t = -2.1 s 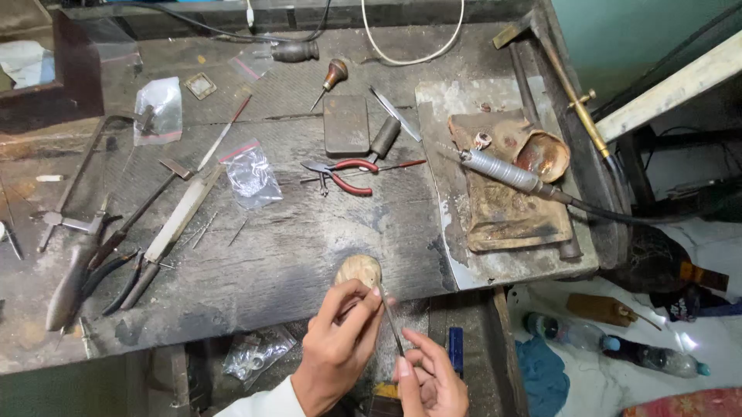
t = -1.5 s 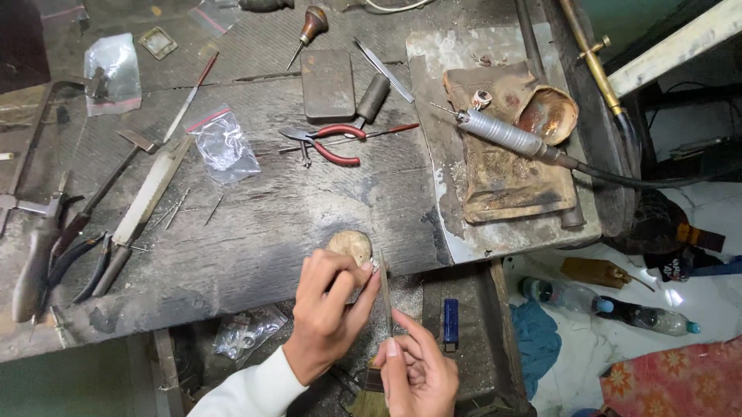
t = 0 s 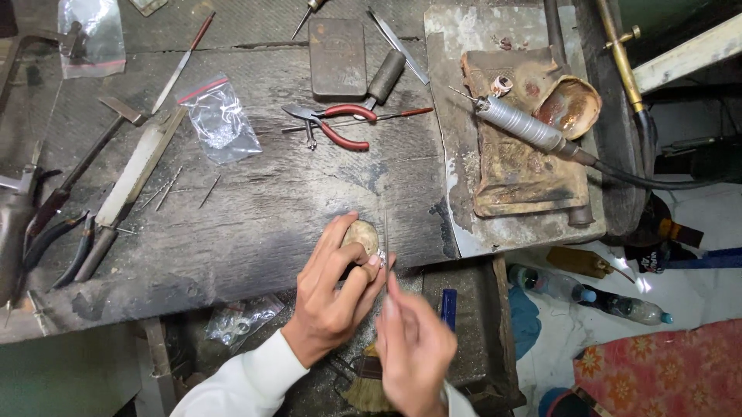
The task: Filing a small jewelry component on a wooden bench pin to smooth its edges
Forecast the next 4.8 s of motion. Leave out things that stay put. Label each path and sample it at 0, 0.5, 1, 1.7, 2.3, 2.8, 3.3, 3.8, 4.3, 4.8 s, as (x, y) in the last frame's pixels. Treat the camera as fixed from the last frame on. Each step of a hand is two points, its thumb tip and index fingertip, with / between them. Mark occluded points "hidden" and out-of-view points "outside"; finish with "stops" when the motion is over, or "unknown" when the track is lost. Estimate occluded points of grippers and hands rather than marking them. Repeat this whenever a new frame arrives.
thin metal needle file: (387, 253) (386, 293) (387, 253) (385, 251) (389, 304) (386, 301) (386, 259) (394, 282) (385, 250) (384, 299)
right hand: (388, 308)/(382, 290) (376, 333)/(371, 325) (381, 318)/(372, 327) (394, 301)/(389, 282) (394, 347)/(395, 318) (390, 346)/(390, 317) (398, 296)/(394, 269) (412, 324)/(405, 299) (392, 297)/(392, 268) (380, 346)/(386, 318)

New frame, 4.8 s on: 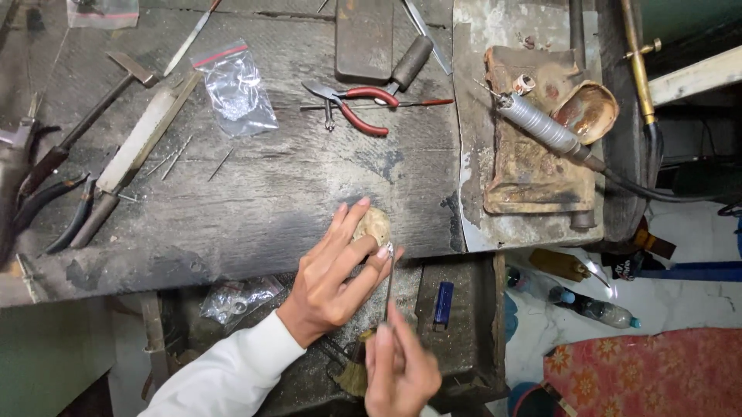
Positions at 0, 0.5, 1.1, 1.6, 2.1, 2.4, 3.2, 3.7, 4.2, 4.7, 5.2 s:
thin metal needle file: (390, 286) (397, 236) (395, 249) (386, 275) (375, 290) (375, 285) (379, 284) (395, 256) (424, 259) (429, 261) (419, 250)
small silver ring: (388, 249) (389, 245) (389, 244) (391, 247) (388, 247) (389, 246) (389, 246) (388, 245) (388, 247) (391, 241) (394, 235)
left hand: (399, 253)/(375, 267) (389, 256)/(379, 258) (392, 251)/(376, 260) (400, 251)/(378, 263) (401, 245)/(375, 262) (403, 245)/(377, 258) (403, 245)/(382, 253) (400, 248)/(383, 256) (402, 244)/(371, 262) (413, 252)/(397, 243) (412, 261)/(402, 241)
right hand: (383, 332)/(390, 306) (391, 281)/(400, 253) (386, 289)/(398, 260) (372, 313)/(386, 290) (361, 325)/(376, 303) (358, 321)/(377, 301) (363, 325)/(378, 300) (392, 294)/(401, 265) (417, 307)/(425, 282) (420, 314)/(437, 278) (419, 306)/(422, 275)

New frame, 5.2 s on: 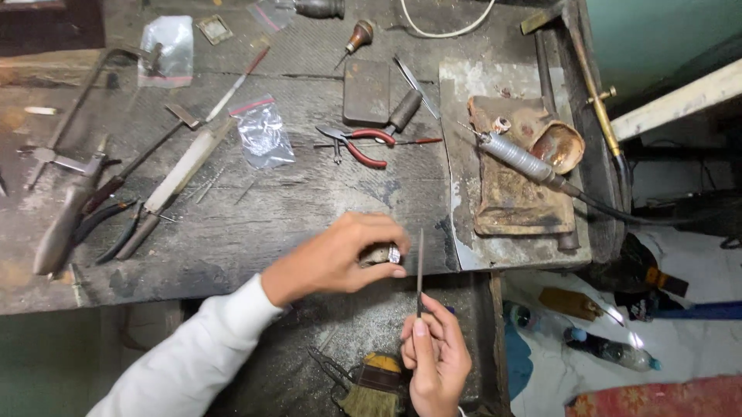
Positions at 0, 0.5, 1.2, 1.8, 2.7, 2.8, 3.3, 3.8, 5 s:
thin metal needle file: (420, 273) (406, 281) (397, 289) (407, 251) (410, 240) (405, 257) (407, 245) (404, 266) (421, 266)
left hand: (410, 275)/(402, 260) (395, 260)/(404, 259) stops
right hand: (420, 326)/(423, 298) (407, 334)/(411, 306) (385, 337)/(392, 312) (389, 309)/(396, 284) (393, 296)/(395, 280) (386, 316)/(382, 305) (396, 302)/(391, 295) (399, 318)/(398, 298) (424, 317)/(429, 292)

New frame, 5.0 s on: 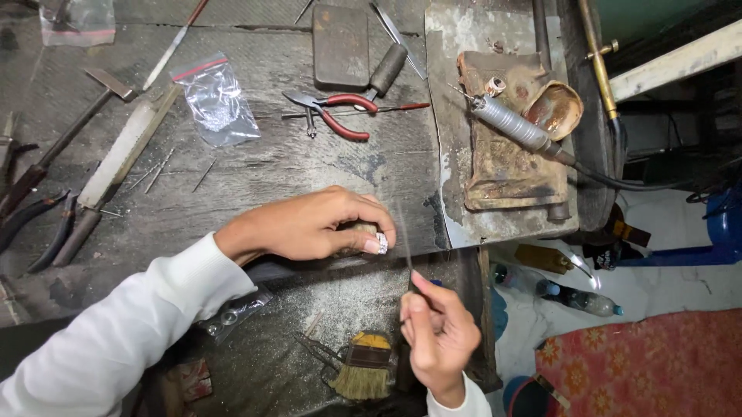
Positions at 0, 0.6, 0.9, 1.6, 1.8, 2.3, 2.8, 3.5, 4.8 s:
thin metal needle file: (407, 249) (404, 259) (400, 263) (402, 255) (405, 255) (400, 249) (396, 249) (384, 267) (389, 252)
small silver ring: (381, 243) (383, 248) (392, 249) (395, 258) (393, 252) (391, 250) (390, 239) stops
left hand: (385, 249)/(390, 248) (398, 264)/(390, 248) (397, 255)/(396, 241) (404, 257)/(401, 240) (404, 256)/(399, 239) (402, 254)/(396, 235) (394, 241)/(381, 249) (387, 248)/(377, 255) (391, 242)/(369, 268)
right hand: (412, 302)/(416, 277) (409, 315)/(410, 285) (406, 315)/(406, 285) (406, 309)/(406, 279) (408, 309)/(409, 280) (403, 304)/(405, 274) (398, 303)/(400, 273) (383, 320)/(386, 290) (373, 307)/(370, 296)

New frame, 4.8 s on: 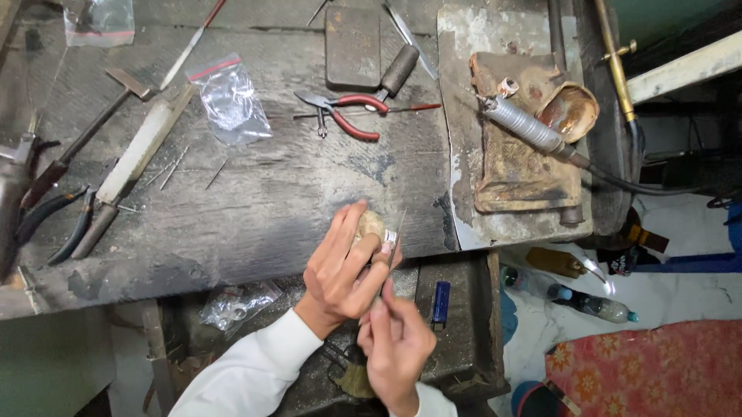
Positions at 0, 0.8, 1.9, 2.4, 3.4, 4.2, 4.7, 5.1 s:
thin metal needle file: (393, 253) (391, 254) (395, 250) (397, 244) (408, 248) (387, 271) (388, 266) (388, 265)
small silver ring: (390, 239) (389, 240) (387, 239) (390, 241) (391, 238) (381, 259) stops
left hand: (393, 243)/(371, 269) (399, 245)/(377, 263) (394, 251)/(377, 259) (398, 252)/(380, 260) (395, 235)/(389, 248) (379, 270)/(381, 261) stops
right hand: (377, 307)/(373, 297) (377, 303)/(374, 290) (394, 298)/(386, 292) (410, 286)/(402, 270) (432, 259)/(418, 232) (400, 317)/(394, 282) stops

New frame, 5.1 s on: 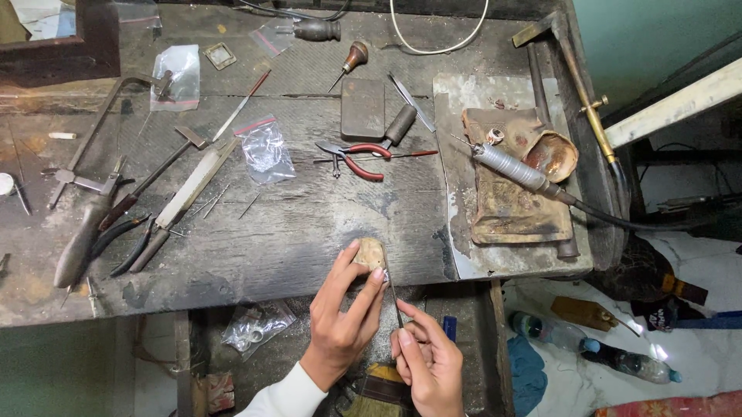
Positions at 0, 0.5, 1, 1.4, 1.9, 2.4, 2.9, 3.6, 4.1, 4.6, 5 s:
thin metal needle file: (393, 290) (394, 289) (394, 288) (405, 292) (400, 300) (396, 281) (391, 271) (391, 264) (398, 291) (395, 270) (393, 262)
left hand: (381, 282)/(381, 273) (384, 283)/(385, 270) (385, 282)/(381, 269) (385, 280)/(378, 276) (388, 273)/(382, 267) (387, 275)/(383, 268) (388, 274)/(382, 266) (389, 274)/(384, 264) (389, 274)/(384, 266) (390, 273)/(385, 268) (383, 267)/(382, 277)
right hand: (403, 335)/(399, 302) (407, 331)/(401, 299) (405, 331)/(401, 300) (414, 332)/(409, 304) (411, 347)/(410, 318) (412, 319)/(407, 296) (406, 309)/(401, 284) (400, 301)/(397, 277) (405, 333)/(403, 308) (399, 311)/(399, 286) (397, 306)/(398, 281)

